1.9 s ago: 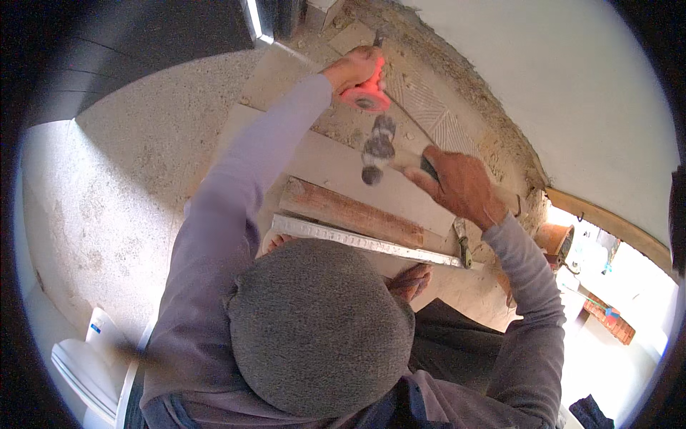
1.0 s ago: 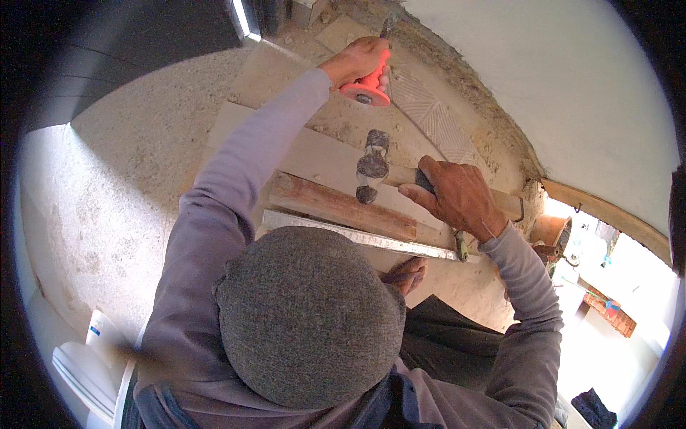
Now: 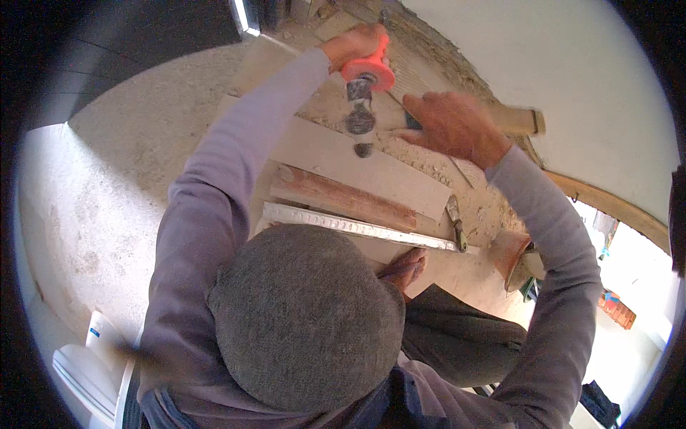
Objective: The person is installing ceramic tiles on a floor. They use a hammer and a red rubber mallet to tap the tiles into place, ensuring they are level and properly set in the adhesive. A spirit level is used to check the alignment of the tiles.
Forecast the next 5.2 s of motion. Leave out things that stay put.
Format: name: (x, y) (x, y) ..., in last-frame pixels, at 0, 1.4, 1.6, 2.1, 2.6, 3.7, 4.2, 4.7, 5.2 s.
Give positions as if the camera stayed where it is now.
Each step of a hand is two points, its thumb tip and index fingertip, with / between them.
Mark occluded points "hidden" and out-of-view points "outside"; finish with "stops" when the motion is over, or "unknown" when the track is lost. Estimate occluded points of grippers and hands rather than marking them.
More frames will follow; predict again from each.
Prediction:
chisel with red guard handle: (373, 58) (371, 70) (381, 74) (383, 72) (384, 66) (390, 60) (374, 66) (389, 63) (308, 174)
wooden-handled ball-peen hammer: (413, 118) (424, 172) (425, 178) (425, 171) (414, 155) (429, 175) (427, 179) (438, 122) (444, 185)
left hand: (384, 34)/(388, 48) (381, 44)/(384, 57) (397, 44)/(395, 59) (397, 45)/(397, 58) (401, 40)/(401, 52) (401, 41)/(400, 54) (382, 43)/(383, 54) (393, 38)/(396, 54) (337, 158)/(329, 147)
right hand: (401, 134)/(421, 113) (416, 188)/(436, 171) (417, 193)/(437, 178) (413, 192)/(432, 168) (406, 175)/(423, 146) (420, 178)/(436, 147) (418, 190)/(437, 177) (420, 153)/(439, 137) (432, 196)/(446, 186)

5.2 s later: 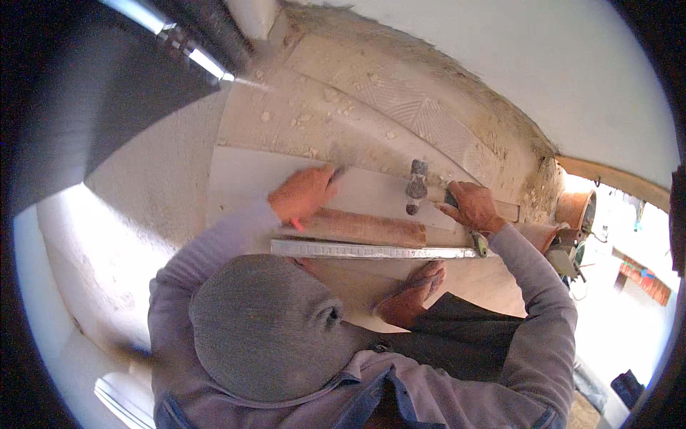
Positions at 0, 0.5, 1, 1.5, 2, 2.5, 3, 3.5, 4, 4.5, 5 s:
chisel with red guard handle: (305, 210) (347, 129) stops
wooden-handled ball-peen hammer: (448, 197) (437, 210) stops
long narrow tile strip with ridged back: (413, 114) (413, 114) (417, 119) (421, 110) (409, 80) (418, 67) (427, 66) (430, 68) (409, 66) (430, 70) (428, 65)
left hand: (335, 186)/(326, 175) (317, 92)/(294, 71) (305, 76)/(283, 70) (297, 66)/(297, 69) (286, 54)/(284, 49) (324, 31)/(296, 36) (326, 28)/(321, 36) (321, 30)/(317, 33) (311, 32)/(308, 37) (331, 55)/(323, 51) (326, 27)/(322, 30)
right hand: (439, 209)/(454, 194) (436, 217)/(441, 201) (486, 176)/(485, 179) (509, 173)/(507, 177) (502, 135)/(503, 139) (496, 132)/(497, 123) (513, 126)/(506, 123) (510, 124)/(504, 125) (505, 129)/(500, 125) (518, 135)/(511, 127) (519, 123)/(512, 120)

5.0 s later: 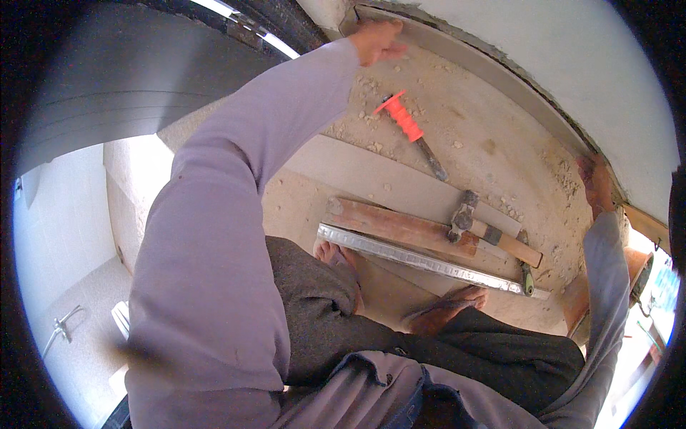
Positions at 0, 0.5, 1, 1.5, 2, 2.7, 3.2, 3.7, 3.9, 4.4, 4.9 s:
chisel with red guard handle: (411, 129) (411, 129) (409, 133) (381, 101) (356, 69) (353, 62) (347, 63) (346, 52) (347, 61) (349, 59) (338, 58)
wooden-handled ball-peen hammer: (491, 234) (491, 234) (491, 234) (491, 232) (487, 255) (401, 223) (380, 200) (387, 126) (361, 212) (383, 116) (368, 168)
long narrow tile strip with ridged back: (504, 77) (484, 96) (494, 114) (464, 101) stops
left hand: (399, 25)/(397, 28) (379, 60)/(384, 73) (388, 129)/(406, 113) (387, 110)/(389, 101) (359, 33)/(379, 47) (346, 28)/(377, 38) (347, 26)/(371, 39) (346, 23)/(372, 35) (344, 25)/(370, 39) (348, 26)/(373, 41) (342, 25)/(367, 37)
right hand: (592, 157)/(585, 153) (565, 188)/(564, 188) (570, 203)/(567, 203) (502, 256)/(501, 230) (500, 267)/(502, 245) (419, 240)/(436, 202) (400, 217)/(417, 180) (403, 152)/(415, 115) (391, 204)/(392, 163) (396, 160)/(404, 122) (388, 174)/(401, 133)

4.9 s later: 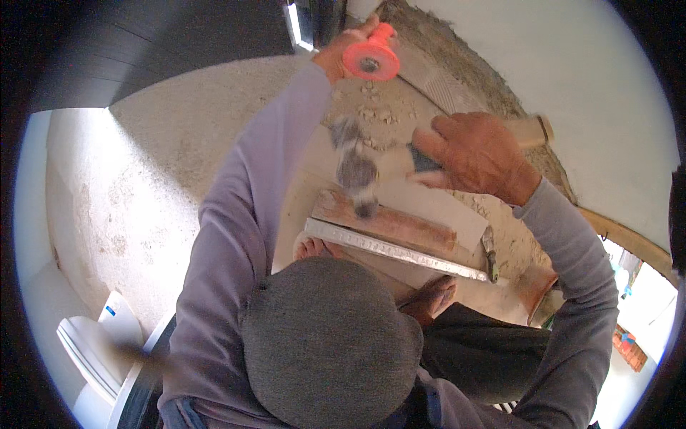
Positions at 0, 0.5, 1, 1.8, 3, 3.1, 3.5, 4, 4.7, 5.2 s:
chisel with red guard handle: (376, 47) (395, 46) (404, 65) (398, 61) (393, 66) (387, 65) (389, 62) stops
wooden-handled ball-peen hammer: (420, 158) (448, 126) (464, 185) (444, 162) (439, 188) (436, 184) (436, 175) (415, 178) (428, 133) (402, 186)
left hand: (379, 18)/(396, 37) (384, 20)/(398, 33) (391, 41)/(413, 52) (389, 31)/(407, 48) (393, 39)/(408, 59) (390, 37)/(405, 57) (393, 33)/(405, 54) (393, 32)/(405, 55) (395, 27)/(405, 52) (396, 26)/(407, 50)
right hand: (424, 167)/(439, 132) (438, 137)/(455, 118) (455, 200)/(466, 181) (444, 175)/(453, 146) (434, 204)/(453, 183) (433, 201)/(449, 180) (431, 193)/(449, 171) (417, 197)/(431, 168) (426, 155)/(441, 134) (412, 181)/(425, 154)

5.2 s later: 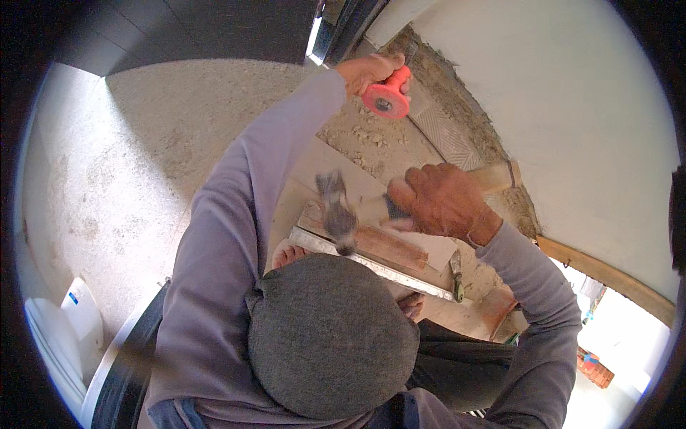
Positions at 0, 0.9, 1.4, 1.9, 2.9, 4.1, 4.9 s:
chisel with red guard handle: (393, 84) (412, 94) (399, 89) (405, 92) (403, 97) (406, 92) (412, 93)
wooden-handled ball-peen hammer: (394, 205) (438, 162) (424, 196) (434, 179) (429, 211) (421, 183) (415, 214)
left hand: (407, 58)/(411, 81) (412, 66)/(419, 91) (402, 59)/(413, 82) (403, 65)/(413, 84) (414, 72)/(416, 94) (418, 64)/(419, 88) (421, 64)/(425, 89)
right hand: (404, 201)/(417, 178) (431, 176)/(449, 165) (416, 210)/(436, 193) (428, 193)/(446, 177) (419, 225)/(444, 208) (414, 203)/(437, 182) (416, 216)/(430, 191)

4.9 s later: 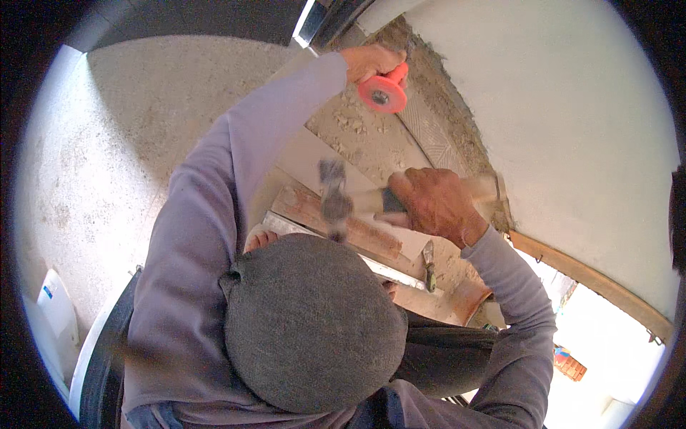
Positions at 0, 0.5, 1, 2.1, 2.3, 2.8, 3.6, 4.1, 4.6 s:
chisel with red guard handle: (392, 79) (397, 83) (384, 87) (385, 84) (386, 89) (398, 89) (411, 123) stops
wooden-handled ball-peen hammer: (390, 201) (427, 152) (407, 199) (404, 157) (379, 199) (412, 168) (417, 224) (414, 241) (421, 221)
left hand: (404, 51)/(406, 77) (409, 59)/(406, 86) (395, 64)/(395, 87) (399, 63)/(396, 84) (400, 63)/(399, 85) (407, 65)/(408, 88) (429, 102)/(422, 121) (432, 96)/(429, 118) (428, 95)/(426, 118)
right hand: (391, 203)/(407, 178) (414, 162)/(437, 152) (396, 211)/(418, 195) (397, 175)/(414, 161) (380, 214)/(394, 192) (397, 180)/(420, 169) (405, 234)/(423, 223) (411, 253)/(427, 226) (421, 228)/(430, 206)

